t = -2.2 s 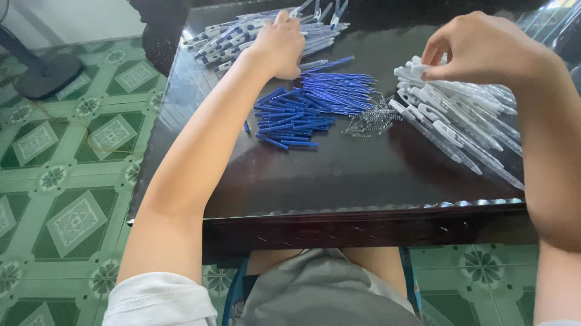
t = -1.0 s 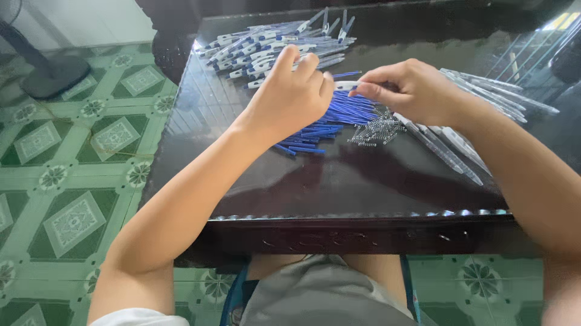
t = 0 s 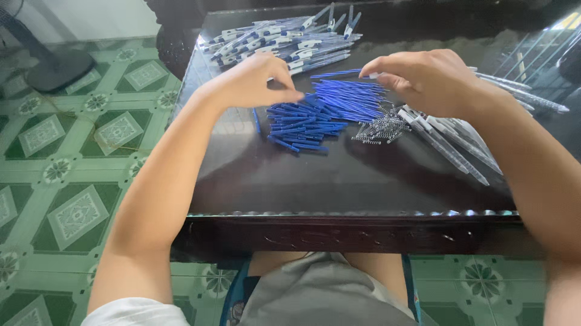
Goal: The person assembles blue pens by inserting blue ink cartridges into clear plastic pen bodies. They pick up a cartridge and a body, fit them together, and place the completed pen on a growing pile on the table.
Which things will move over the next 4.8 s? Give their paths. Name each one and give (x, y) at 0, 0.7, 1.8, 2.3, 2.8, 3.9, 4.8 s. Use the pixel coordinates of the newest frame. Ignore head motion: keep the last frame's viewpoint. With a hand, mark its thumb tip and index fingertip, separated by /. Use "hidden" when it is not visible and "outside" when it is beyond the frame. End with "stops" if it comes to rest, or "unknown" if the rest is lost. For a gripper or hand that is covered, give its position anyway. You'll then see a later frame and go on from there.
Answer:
clear pen body with white clip: (381, 76) (405, 76) (442, 79) hidden hidden hidden hidden
clear pen body with white clip: hidden hidden hidden (351, 21) (359, 82) (393, 66) (397, 71)
left hand: (303, 98)/(294, 104) (353, 78)/(344, 69) (344, 34)/(331, 16) (349, 22)/(337, 12) (341, 84)/(327, 85) (297, 95)/(299, 93) (377, 73)/(374, 86)
right hand: (381, 77)/(366, 75) (393, 82)/(374, 85) (436, 91)/(444, 88) (421, 57)/(439, 57) (372, 80)/(358, 74) (396, 71)/(375, 65) (406, 74)/(377, 70)

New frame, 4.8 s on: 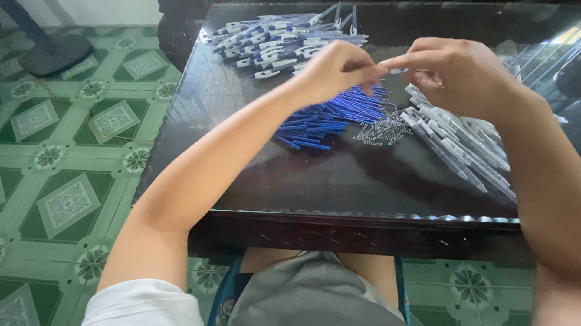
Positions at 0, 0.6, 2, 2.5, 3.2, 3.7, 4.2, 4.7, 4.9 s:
clear pen body with white clip: (403, 71) (422, 71) (444, 91) hidden hidden hidden hidden hidden hidden
clear pen body with white clip: hidden hidden hidden (387, 74) (388, 83) (394, 74) (398, 80) (420, 100) (429, 98)
left hand: (384, 71)/(380, 84) (365, 75)/(361, 88) (302, 66)/(296, 58) (363, 54)/(365, 60) (369, 85)/(341, 107) (303, 109)/(274, 110) (354, 74)/(352, 78) (339, 71)/(333, 50) (325, 55)/(321, 42)
right hand: (411, 74)/(383, 68) (419, 79)/(401, 82) (435, 96)/(445, 82) (393, 73)/(389, 79) (378, 95)/(362, 78) (398, 76)/(373, 70) (391, 85)/(374, 84) (409, 113)/(398, 109) (419, 110)/(410, 108)

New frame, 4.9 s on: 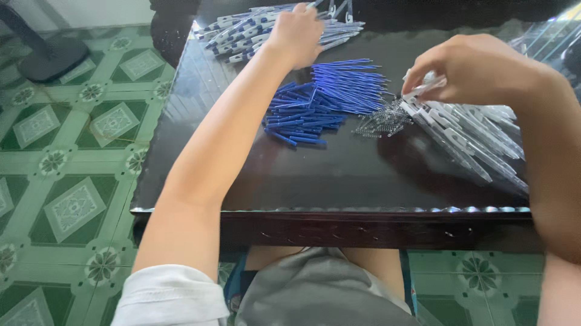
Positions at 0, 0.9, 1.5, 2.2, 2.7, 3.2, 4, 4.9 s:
clear pen body with white clip: hidden hidden (366, 80) (369, 75) (400, 67) (416, 70) (429, 96) hidden
right hand: (419, 100)/(409, 98) (417, 85)/(425, 36) (375, 82)/(364, 81) (368, 90)/(350, 69) (391, 75)/(378, 58) (392, 70)/(380, 69) (417, 108)/(410, 105) (445, 84)/(441, 61)

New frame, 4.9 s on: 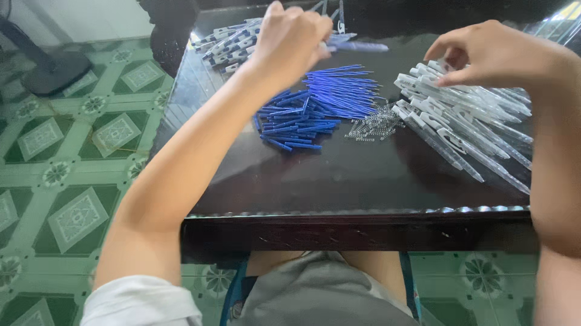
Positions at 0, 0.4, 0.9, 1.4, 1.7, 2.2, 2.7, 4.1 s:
clear pen body with white clip: (352, 46) (349, 81) (353, 92) (359, 91) (363, 80) (383, 69) (375, 81) (445, 67)
left hand: (326, 49)/(319, 44) (325, 89)/(314, 80) (340, 90)/(327, 93) (346, 103)/(319, 96) (333, 74)/(316, 105) (300, 94)/(294, 96) (359, 93)/(345, 80) (273, 78)/(263, 72)
right hand: (436, 86)/(431, 64) (434, 81)/(438, 63) (358, 100)/(343, 88) (366, 98)/(360, 92) (368, 87)/(339, 75) (391, 72)/(365, 65) (379, 84)/(362, 77) (432, 65)/(447, 63)

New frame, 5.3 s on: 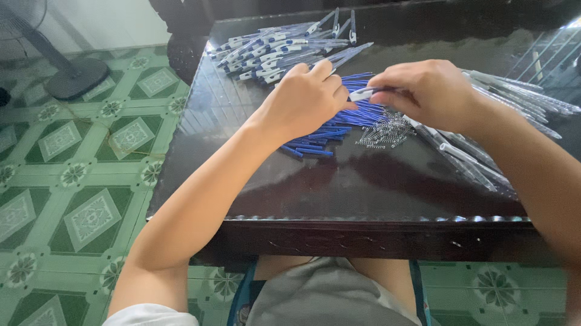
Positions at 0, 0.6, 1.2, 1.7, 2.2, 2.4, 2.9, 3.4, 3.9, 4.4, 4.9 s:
clear pen body with white clip: (372, 92) (397, 73) (408, 67) (423, 101) (437, 93) (464, 67) hidden hidden hidden hidden hidden
clear pen body with white clip: hidden hidden hidden hidden hidden hidden (352, 44) (373, 93) (369, 103) (372, 96) (403, 78)
left hand: (353, 104)/(330, 95) (304, 88)/(301, 98) (335, 86)/(319, 74) (344, 74)/(331, 73) (329, 74)/(315, 59) (316, 64)/(312, 61) (335, 51)/(323, 47) (349, 94)/(329, 97) (332, 100)/(317, 115) (344, 100)/(330, 111) (311, 103)/(311, 103)
right hand: (376, 98)/(373, 90) (404, 75)/(380, 72) (411, 74)/(386, 71) (420, 107)/(405, 108) (449, 98)/(427, 96) (449, 73)/(469, 80) (449, 80)/(465, 78) (386, 87)/(381, 109) (376, 110)/(376, 109) (368, 108)/(348, 94) (402, 83)/(378, 82)

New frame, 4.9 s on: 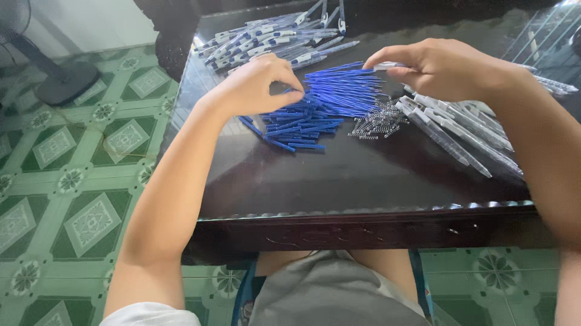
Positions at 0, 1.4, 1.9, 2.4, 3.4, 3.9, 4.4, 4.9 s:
clear pen body with white clip: (394, 66) (443, 63) hidden hidden hidden hidden hidden hidden
clear pen body with white clip: hidden hidden hidden (334, 44) (365, 84) (371, 72) (385, 55) (389, 56)
left hand: (301, 97)/(301, 97) (296, 78)/(284, 69) (272, 83)/(267, 73) (291, 53)/(277, 52) (366, 65)/(351, 80) (342, 78)/(332, 75) (311, 44)/(312, 55) (315, 96)/(301, 76)
right hand: (393, 71)/(369, 71) (440, 71)/(440, 65) (431, 68)/(446, 57) (379, 68)/(373, 18) (353, 105)/(372, 105) (373, 73)/(366, 77) (396, 55)/(366, 52) (401, 61)/(361, 57)

